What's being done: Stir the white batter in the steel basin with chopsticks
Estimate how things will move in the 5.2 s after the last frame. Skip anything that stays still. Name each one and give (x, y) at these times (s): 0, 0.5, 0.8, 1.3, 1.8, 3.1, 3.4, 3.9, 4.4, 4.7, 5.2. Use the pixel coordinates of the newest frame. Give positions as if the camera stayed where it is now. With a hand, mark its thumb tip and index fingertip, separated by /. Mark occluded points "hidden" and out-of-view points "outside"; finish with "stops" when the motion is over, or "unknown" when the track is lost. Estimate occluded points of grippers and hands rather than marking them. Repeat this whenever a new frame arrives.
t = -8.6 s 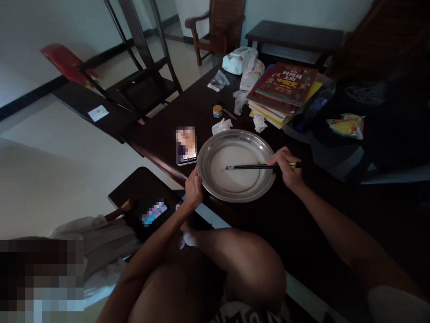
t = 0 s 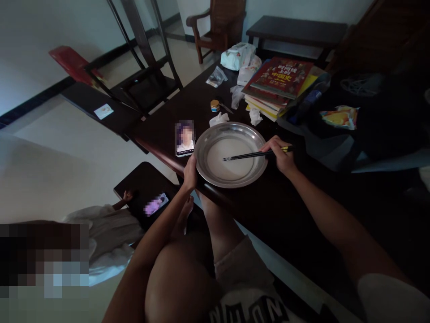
pair of black chopsticks with gold ends: (258, 153) (258, 153) (261, 151) (261, 155) (264, 152) (266, 157) (265, 157) (261, 158) (268, 153) (266, 152) (259, 158)
right hand: (270, 142)/(262, 154) (270, 141)/(262, 153) (276, 138)/(267, 152) (276, 139)/(268, 154) (276, 139)/(266, 153) (278, 142)/(268, 157) (276, 143)/(267, 157) (276, 144)/(268, 157) (280, 139)/(271, 153) (278, 141)/(270, 153) (273, 144)/(267, 156)

